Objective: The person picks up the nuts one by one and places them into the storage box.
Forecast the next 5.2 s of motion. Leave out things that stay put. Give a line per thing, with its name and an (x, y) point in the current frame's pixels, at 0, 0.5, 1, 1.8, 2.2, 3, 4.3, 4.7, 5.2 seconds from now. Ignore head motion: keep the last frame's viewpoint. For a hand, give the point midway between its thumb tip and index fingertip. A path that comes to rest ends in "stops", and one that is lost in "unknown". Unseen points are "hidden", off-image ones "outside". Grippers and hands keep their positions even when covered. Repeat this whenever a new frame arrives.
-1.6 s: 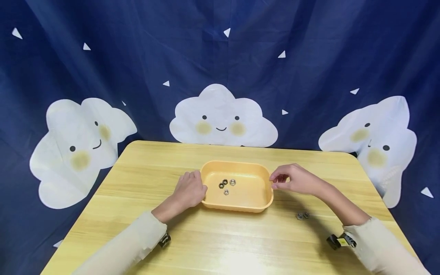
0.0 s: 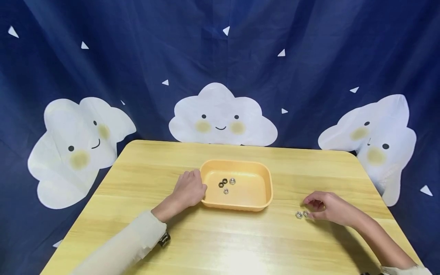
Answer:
silver hex nut: (307, 214) (307, 214) (305, 212) (306, 210) (306, 208) (302, 194) (279, 179) (272, 175) (263, 171)
right hand: (305, 212) (304, 216) (304, 215) (307, 213) (306, 210) (302, 197) (278, 181) (271, 177) (261, 173)

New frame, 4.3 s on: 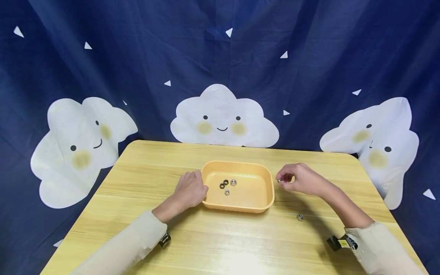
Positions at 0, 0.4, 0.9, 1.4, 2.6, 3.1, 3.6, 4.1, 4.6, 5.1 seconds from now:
silver hex nut: (280, 181) (273, 177) (265, 173) (251, 174) (233, 183) hidden hidden hidden (238, 189) (238, 189)
right hand: (280, 183) (272, 178) (263, 174) (251, 175) (234, 187) (238, 188) (240, 187) (238, 190) (247, 182) (274, 183)

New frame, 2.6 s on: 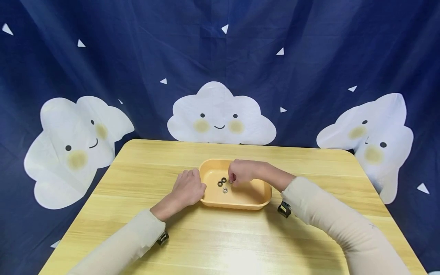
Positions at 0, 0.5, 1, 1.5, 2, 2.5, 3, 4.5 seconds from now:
right hand: (232, 185) (236, 186) (238, 185) (236, 188) (245, 180) (271, 181) (286, 199) (293, 210)

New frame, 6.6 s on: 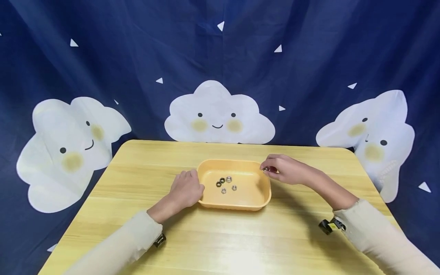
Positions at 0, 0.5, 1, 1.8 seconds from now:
silver hex nut: (265, 170) (248, 173) (240, 179) hidden
right hand: (263, 173) (246, 175) (243, 181) (244, 181)

